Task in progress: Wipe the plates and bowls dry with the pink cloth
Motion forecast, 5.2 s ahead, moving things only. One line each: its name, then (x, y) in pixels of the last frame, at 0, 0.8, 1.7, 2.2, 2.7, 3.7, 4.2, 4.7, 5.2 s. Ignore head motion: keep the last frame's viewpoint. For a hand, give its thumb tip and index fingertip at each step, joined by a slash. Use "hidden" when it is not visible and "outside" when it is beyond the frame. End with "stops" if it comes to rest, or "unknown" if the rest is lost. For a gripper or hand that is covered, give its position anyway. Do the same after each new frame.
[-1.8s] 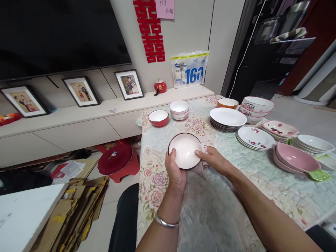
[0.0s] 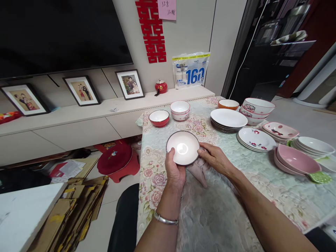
pink cloth: (198, 171) (198, 171) (198, 171) (198, 171) (198, 171) (198, 171) (198, 171) (198, 171) (209, 152)
left hand: (174, 147)/(175, 144) (179, 148)/(176, 143) (182, 148)/(177, 144) (182, 148)/(177, 145) (182, 148)/(178, 144) (183, 148)/(178, 145) (183, 148)/(178, 145) (182, 148)/(178, 145) (180, 148)/(176, 144)
right hand: (198, 150)/(194, 144) (197, 150)/(196, 152) (197, 150)/(201, 156) (197, 150)/(201, 156) (198, 149)/(202, 156) (198, 149)/(204, 156) (198, 149)/(204, 157) (198, 150)/(200, 155) (209, 144)/(207, 143)

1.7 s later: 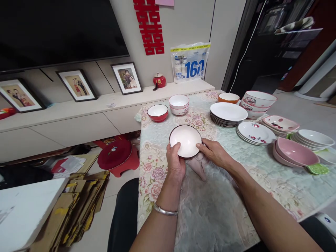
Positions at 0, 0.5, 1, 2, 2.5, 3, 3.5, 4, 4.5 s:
orange bowl with white interior: (185, 141) (186, 142) (186, 141) (186, 141) (186, 141) (186, 141) (186, 143) (198, 151) (198, 147)
pink cloth: (198, 165) (198, 165) (198, 165) (198, 165) (198, 165) (198, 165) (208, 146) (210, 156) (213, 167)
left hand: (180, 142)/(176, 139) (181, 142)/(176, 139) (181, 142)/(177, 139) (182, 142)/(177, 140) (182, 142)/(177, 139) (181, 142)/(177, 139) (179, 142)/(175, 138) (186, 145)/(186, 139) (190, 146)/(186, 136)
right hand: (196, 144)/(200, 150) (196, 144)/(200, 150) (197, 143)/(201, 150) (197, 143)/(203, 150) (197, 143)/(203, 151) (197, 144)/(199, 149) (208, 138)/(206, 137) (202, 141)/(201, 131) (205, 144)/(201, 136)

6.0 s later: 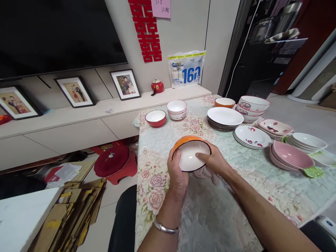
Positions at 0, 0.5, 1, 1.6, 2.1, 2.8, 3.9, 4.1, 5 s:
orange bowl with white interior: (191, 153) (194, 152) (194, 153) (188, 147) (198, 152) (202, 154) (204, 160) (208, 162) (197, 154)
pink cloth: (208, 174) (216, 175) (216, 175) (209, 155) (220, 173) (225, 172) (229, 174) (234, 176) (219, 168)
left hand: (180, 149)/(181, 143) (180, 146)/(185, 141) (178, 145)/(185, 141) (174, 146)/(184, 142) (183, 147)/(189, 143) (181, 146)/(195, 144) (186, 147)/(200, 148) (191, 148)/(201, 148) (178, 147)/(197, 147)
right hand: (199, 154)/(194, 142) (198, 153)/(193, 145) (199, 153)/(194, 146) (207, 138)/(203, 131) (203, 148)/(199, 141) (206, 142)/(201, 137) (208, 148)/(202, 144) (209, 147)/(204, 147) (211, 135)/(201, 138)

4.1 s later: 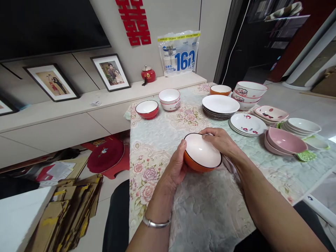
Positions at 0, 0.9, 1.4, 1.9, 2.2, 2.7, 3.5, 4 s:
orange bowl with white interior: (202, 153) (191, 145) (205, 146) (209, 150) (202, 148) (188, 153) (182, 153) (185, 147)
pink cloth: (229, 165) (213, 158) (221, 163) (209, 132) (203, 126) (183, 138) (178, 142) (189, 133)
left hand: (184, 139)/(195, 138) (170, 139)/(191, 138) (181, 141)/(205, 146) (193, 145)/(197, 153) (185, 141)/(194, 146) (179, 138)/(185, 138) (170, 139)/(177, 135) (169, 140)/(175, 137)
right hand: (204, 137)/(199, 137) (205, 124)/(195, 127) (214, 119)/(209, 126) (207, 125)/(206, 129) (210, 124)/(205, 122) (192, 143)/(182, 133) (185, 147)/(174, 141) (194, 135)/(188, 127)

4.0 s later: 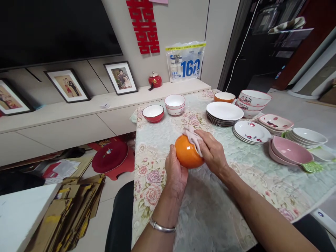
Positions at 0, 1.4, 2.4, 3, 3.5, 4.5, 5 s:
orange bowl with white interior: (190, 152) (204, 162) (199, 153) (200, 158) (197, 152) (185, 148) (181, 146)
pink cloth: (194, 139) (206, 139) (210, 134) (200, 138) (209, 133) (206, 161) (199, 167)
left hand: (174, 144)/(180, 141) (194, 147)/(195, 159) (180, 143)/(189, 142) (182, 144)/(189, 145) (176, 142)/(186, 140) (168, 142)/(177, 138) (166, 142)/(175, 137)
right hand: (198, 141)/(193, 132) (205, 135)/(202, 136) (207, 129)/(199, 133) (205, 135)/(198, 133) (208, 130)/(202, 136) (198, 151)/(194, 147) (201, 150)/(193, 143)

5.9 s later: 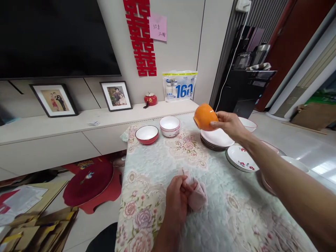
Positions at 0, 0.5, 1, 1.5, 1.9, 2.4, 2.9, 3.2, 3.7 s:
orange bowl with white interior: (206, 118) (216, 110) (215, 118) (213, 116) (217, 117) stops
pink cloth: (196, 195) (198, 189) (198, 187) (197, 187) (197, 193) (197, 197) (195, 198) (195, 198) (189, 195)
red bowl with white interior: (147, 134) (147, 134) (147, 134) (147, 134) (147, 134) (162, 143) (180, 154) (173, 158) (162, 160)
left hand: (185, 175)/(185, 180) (186, 171)/(188, 176) (186, 169)/(188, 176) (187, 169)/(188, 177) (187, 170)/(187, 176) (186, 169)/(186, 170) (177, 165)/(176, 164) (179, 167)/(174, 167) (170, 166)/(164, 168)
right hand: (209, 123)/(210, 120) (215, 114)/(215, 114) (215, 121)/(214, 120) (211, 118)/(211, 118) (156, 138)/(153, 139) unknown

